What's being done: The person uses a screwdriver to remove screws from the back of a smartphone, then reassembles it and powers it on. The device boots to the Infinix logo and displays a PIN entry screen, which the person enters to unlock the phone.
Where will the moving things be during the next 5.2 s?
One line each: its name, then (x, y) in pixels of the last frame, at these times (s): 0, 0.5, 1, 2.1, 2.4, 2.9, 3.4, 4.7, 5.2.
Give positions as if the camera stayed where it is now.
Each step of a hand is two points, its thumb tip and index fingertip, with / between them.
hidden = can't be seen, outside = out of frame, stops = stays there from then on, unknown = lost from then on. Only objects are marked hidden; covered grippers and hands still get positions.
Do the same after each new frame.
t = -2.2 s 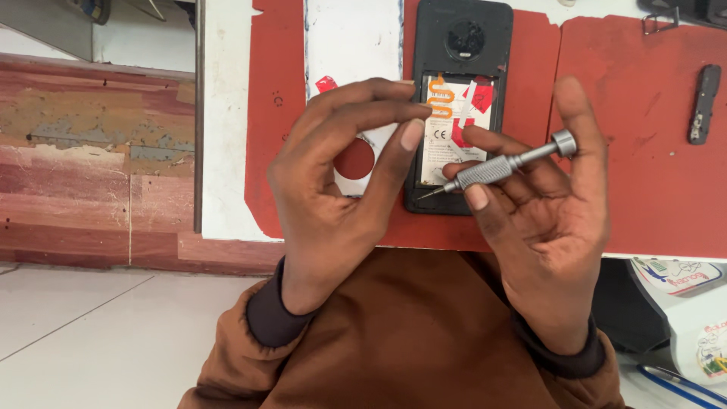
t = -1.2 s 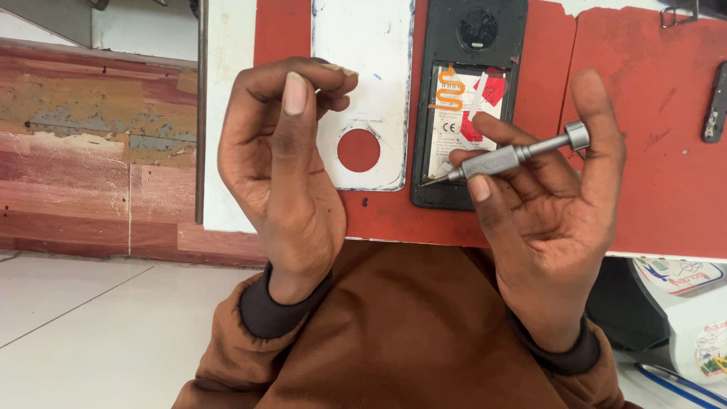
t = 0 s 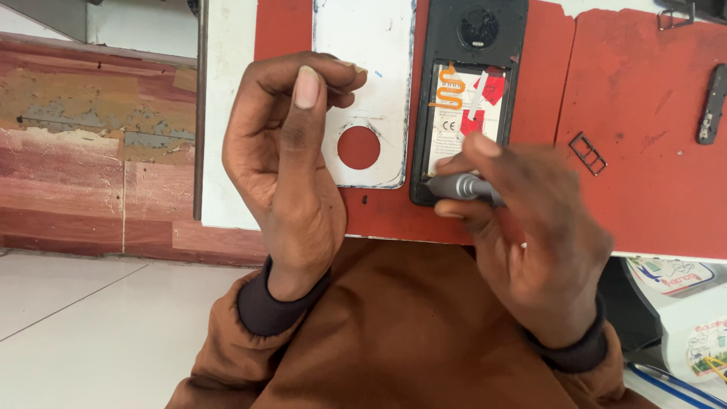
silver precision screwdriver: (463, 187) (437, 190) (434, 187) (445, 174) hidden hidden hidden (705, 146) (652, 144)
white phone back cover: (362, 82) (362, 82) (362, 82) (362, 82) (362, 82) (362, 82) (362, 82) (362, 82) (377, 87)
left hand: (306, 89)/(333, 94) (306, 90)/(334, 96) (312, 87)/(339, 93) (329, 80)/(354, 87) (351, 95)/(367, 90) (463, 214)/(494, 178) (477, 222)/(492, 162) (407, 187)/(397, 138) (368, 216)/(341, 187)
right hand: (473, 190)/(485, 144) (477, 168)/(444, 162) (466, 165)/(436, 164) (455, 162)/(445, 148) (462, 176)/(439, 165) (423, 211)/(430, 173) (431, 203)/(431, 164) (703, 131)/(701, 130) (495, 112)/(570, 52)

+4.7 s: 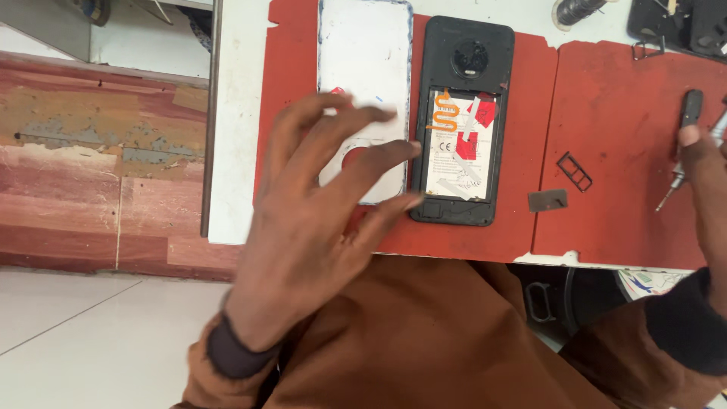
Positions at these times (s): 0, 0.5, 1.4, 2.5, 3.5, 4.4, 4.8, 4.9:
silver precision screwdriver: (686, 166) (632, 162) stops
black Infinix smartphone: (462, 120) (462, 120) (479, 124) (505, 132) (597, 150) (538, 192) (547, 190) (546, 191)
white phone back cover: (363, 101) (383, 112) (388, 100) (348, 103) (343, 98) (351, 99) stops
left hand: (411, 202)/(402, 158) (374, 230)/(349, 203) (201, 165)/(187, 123) (357, 209)/(345, 183) (423, 207)/(417, 190) (416, 211)/(421, 183) stops
right hand: (683, 152)/(681, 151) (490, 135)/(555, 82) (434, 117)/(528, 38) (457, 123)/(541, 37) (678, 140)/(566, 89) (608, 185)/(500, 137) (611, 186)/(508, 133) (607, 188)/(501, 137)

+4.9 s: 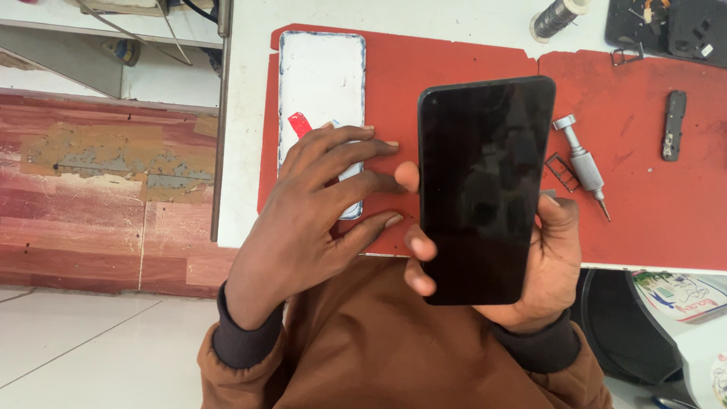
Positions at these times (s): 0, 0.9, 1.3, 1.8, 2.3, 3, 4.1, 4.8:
black Infinix smartphone: (482, 191) (496, 195) (487, 198) (483, 184) (486, 189) (488, 191) (480, 198) (447, 204)
left hand: (393, 222)/(393, 193) (385, 192)/(390, 179) (407, 167)/(433, 115) (471, 177)/(461, 133) (468, 177)/(462, 141) (415, 175)/(459, 140) (470, 170)/(460, 166) (496, 214)/(436, 98)
right hand: (548, 189)/(454, 151) (567, 199)/(456, 157) (561, 198)/(463, 168) (543, 178)/(480, 168) (546, 180)/(474, 157) (549, 183)/(472, 152) (549, 194)/(462, 162) (520, 195)/(460, 206)

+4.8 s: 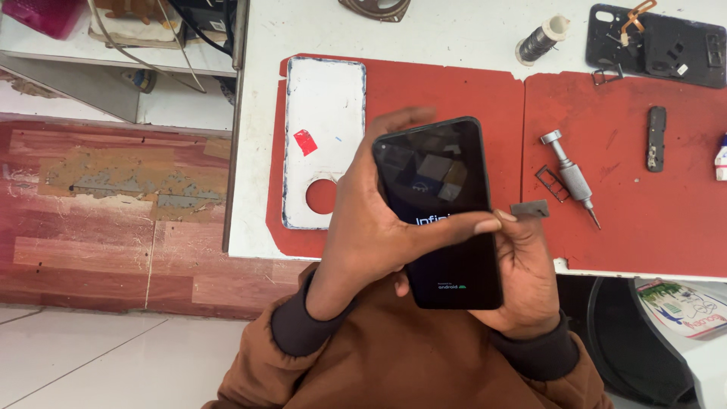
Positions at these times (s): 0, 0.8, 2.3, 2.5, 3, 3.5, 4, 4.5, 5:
black Infinix smartphone: (441, 212) (524, 182) (501, 165) (498, 163) (511, 146) (466, 163) (473, 160) stops
left hand: (483, 220)/(425, 114) (334, 196)/(325, 198) (310, 238)/(319, 210) (327, 234)/(329, 206) (274, 213)/(261, 201) (399, 181)/(407, 159) (395, 184)/(415, 178) (405, 187)/(417, 183) (414, 189)/(418, 180)
right hand: (513, 204)/(454, 215) (616, 174)/(515, 125) (562, 163)/(501, 126) (563, 159)/(499, 126) (628, 156)/(506, 97) (539, 141)/(448, 131) (546, 141)/(457, 123) stops

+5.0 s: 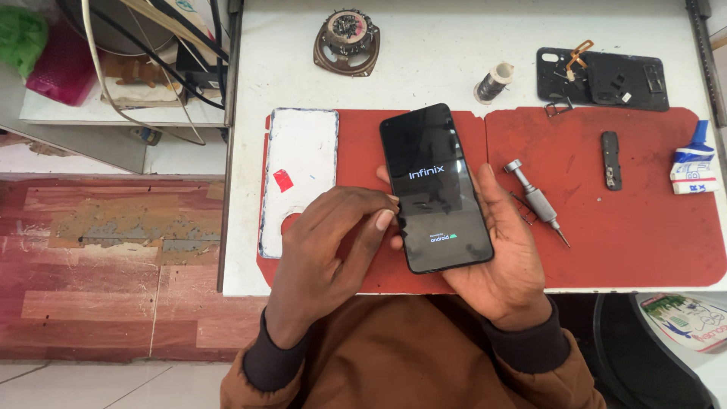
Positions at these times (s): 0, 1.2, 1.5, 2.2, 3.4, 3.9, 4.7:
left hand: (386, 215)/(389, 207) (263, 185)/(263, 168) (271, 187)/(277, 166) (263, 190)/(278, 162) (285, 175)/(289, 151) (284, 166)/(289, 148) (303, 173)/(295, 152)

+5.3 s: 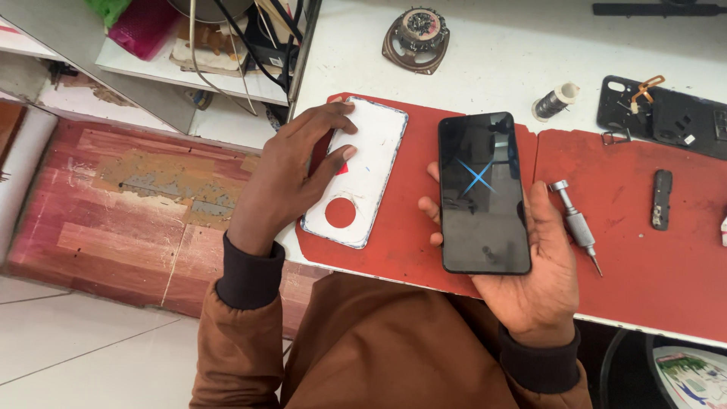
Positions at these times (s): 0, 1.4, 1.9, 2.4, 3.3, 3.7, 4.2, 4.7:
left hand: (351, 150)/(349, 131) (350, 150)/(347, 129) (350, 152)/(346, 129) (352, 160)/(335, 148) (352, 158)/(335, 147) (352, 157)/(336, 144) (335, 150)/(339, 139) (326, 152)/(334, 144)

